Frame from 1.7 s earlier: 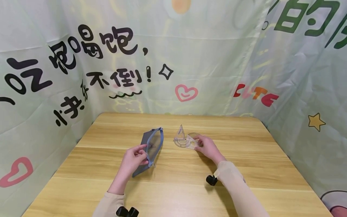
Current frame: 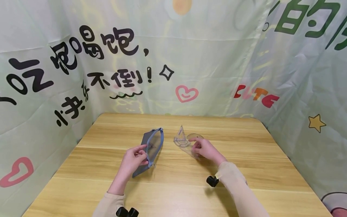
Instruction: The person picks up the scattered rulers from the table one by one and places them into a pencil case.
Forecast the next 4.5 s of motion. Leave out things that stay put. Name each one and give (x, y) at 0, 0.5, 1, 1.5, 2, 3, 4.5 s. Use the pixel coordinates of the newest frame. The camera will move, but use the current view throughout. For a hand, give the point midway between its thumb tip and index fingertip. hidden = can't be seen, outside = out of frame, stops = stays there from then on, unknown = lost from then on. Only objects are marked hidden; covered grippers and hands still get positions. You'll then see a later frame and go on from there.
clear triangular ruler: (190, 149) (189, 147) (186, 145) (182, 143) (176, 141) (166, 142) (159, 144)
right hand: (193, 146) (192, 144) (190, 141) (185, 139) (180, 138) (172, 139) (165, 140)

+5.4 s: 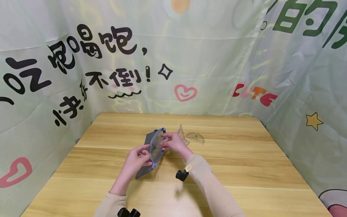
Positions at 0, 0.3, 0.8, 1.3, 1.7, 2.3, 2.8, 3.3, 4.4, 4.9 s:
right hand: (163, 140) (163, 141) (166, 140) (168, 139) (171, 138) (177, 134) (187, 130) (192, 128) (197, 131) (197, 133)

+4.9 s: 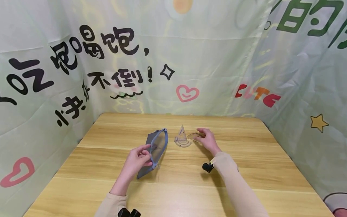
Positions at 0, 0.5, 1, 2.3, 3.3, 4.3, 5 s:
left hand: (153, 152) (154, 152) (154, 152) (148, 151) stops
right hand: (199, 134) (200, 136) (201, 137) (202, 138) (203, 137) (206, 138) (207, 138)

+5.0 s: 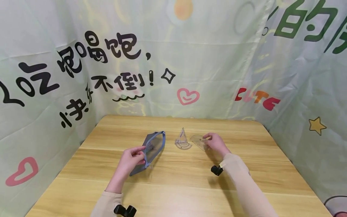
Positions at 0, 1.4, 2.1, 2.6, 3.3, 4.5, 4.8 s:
brown-tinted protractor: (199, 142) (192, 137) (188, 136) (184, 136) (180, 136) (170, 139) (167, 140)
right hand: (207, 141) (200, 138) (197, 137) (194, 136) (188, 137) (177, 137) (175, 138)

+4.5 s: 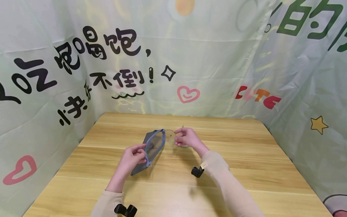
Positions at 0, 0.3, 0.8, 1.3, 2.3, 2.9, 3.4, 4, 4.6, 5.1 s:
brown-tinted protractor: (170, 137) (167, 138) (162, 139) (158, 140) (156, 143) (155, 144) (154, 145) hidden hidden hidden
right hand: (177, 136) (175, 136) (171, 137) (168, 138) (165, 140) (164, 141) (165, 142) (167, 141) (168, 140) (170, 139)

